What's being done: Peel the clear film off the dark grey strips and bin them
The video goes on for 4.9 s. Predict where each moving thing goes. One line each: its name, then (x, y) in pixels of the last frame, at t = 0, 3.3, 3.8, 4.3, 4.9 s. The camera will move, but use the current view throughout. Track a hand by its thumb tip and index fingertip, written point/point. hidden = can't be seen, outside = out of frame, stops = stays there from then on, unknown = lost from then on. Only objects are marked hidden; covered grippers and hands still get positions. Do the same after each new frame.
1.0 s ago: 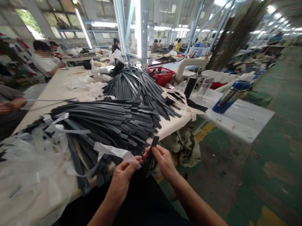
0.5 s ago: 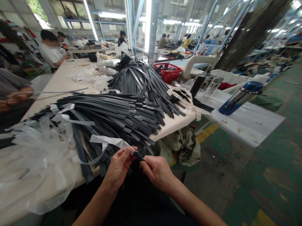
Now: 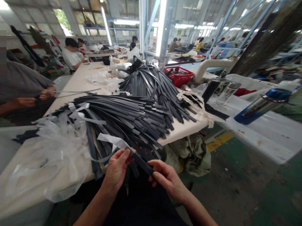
dark grey strip: (143, 164) hidden hidden hidden (134, 138)
clear film sleeve: (113, 142) (118, 119) (120, 110) (122, 114) (127, 123)
left hand: (131, 151)/(132, 152) (70, 69)/(70, 64) (88, 55)/(89, 56) (112, 88)/(106, 92) (124, 114)/(126, 116)

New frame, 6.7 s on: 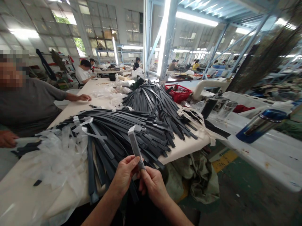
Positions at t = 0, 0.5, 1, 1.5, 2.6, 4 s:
dark grey strip: (141, 166) (139, 176) (141, 174) (138, 175) (136, 169) (135, 165)
clear film sleeve: (135, 147) (126, 148) (134, 150) (129, 152) (130, 155) (133, 159)
left hand: (140, 157)/(141, 160) (127, 148)/(127, 148) (140, 165)/(141, 167) (130, 149)/(132, 148) (132, 157)/(134, 159) (130, 162)/(134, 156)
right hand: (141, 169)/(139, 180) (143, 186)/(143, 199) (142, 176)/(138, 186) (141, 180)/(138, 190) (136, 172)/(135, 182) (137, 171)/(136, 181)

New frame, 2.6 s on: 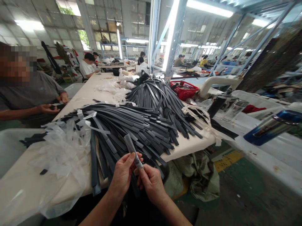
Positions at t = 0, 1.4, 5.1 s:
dark grey strip: (138, 164) (138, 161) (160, 185)
left hand: (135, 153)/(137, 155) (133, 158)/(137, 152) (168, 216)/outside

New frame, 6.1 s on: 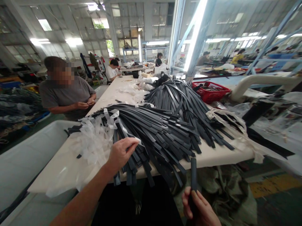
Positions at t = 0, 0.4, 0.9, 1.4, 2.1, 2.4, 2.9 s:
dark grey strip: (193, 179) (149, 162) (143, 153) (148, 143) (159, 159) (147, 178) (144, 181)
clear film sleeve: (126, 133) (125, 160) (124, 155) (124, 147) (126, 153) stops
left hand: (136, 145)/(139, 144) (135, 186)/(141, 188) (134, 188)/(139, 189) outside (135, 159)/(134, 161) (135, 155)/(135, 157) (138, 163)/(139, 165)
right hand: (191, 190)/(185, 194) (151, 172)/(142, 178) (137, 165)/(134, 171) (140, 152)/(136, 155) (152, 166)/(146, 178) (143, 193)/(145, 215) (143, 193)/(143, 223)

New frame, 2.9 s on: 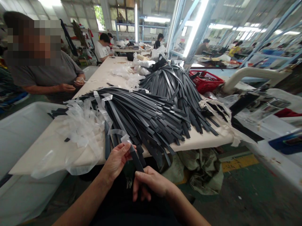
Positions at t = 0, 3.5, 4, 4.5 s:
dark grey strip: (137, 161) hidden (137, 159) (149, 184)
clear film sleeve: (121, 134) hidden (124, 141) (147, 175)

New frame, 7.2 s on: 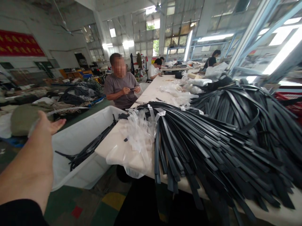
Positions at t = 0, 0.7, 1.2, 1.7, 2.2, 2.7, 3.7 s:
clear film sleeve: hidden (160, 113) (165, 118) (182, 108) (230, 121) (205, 156) (186, 153)

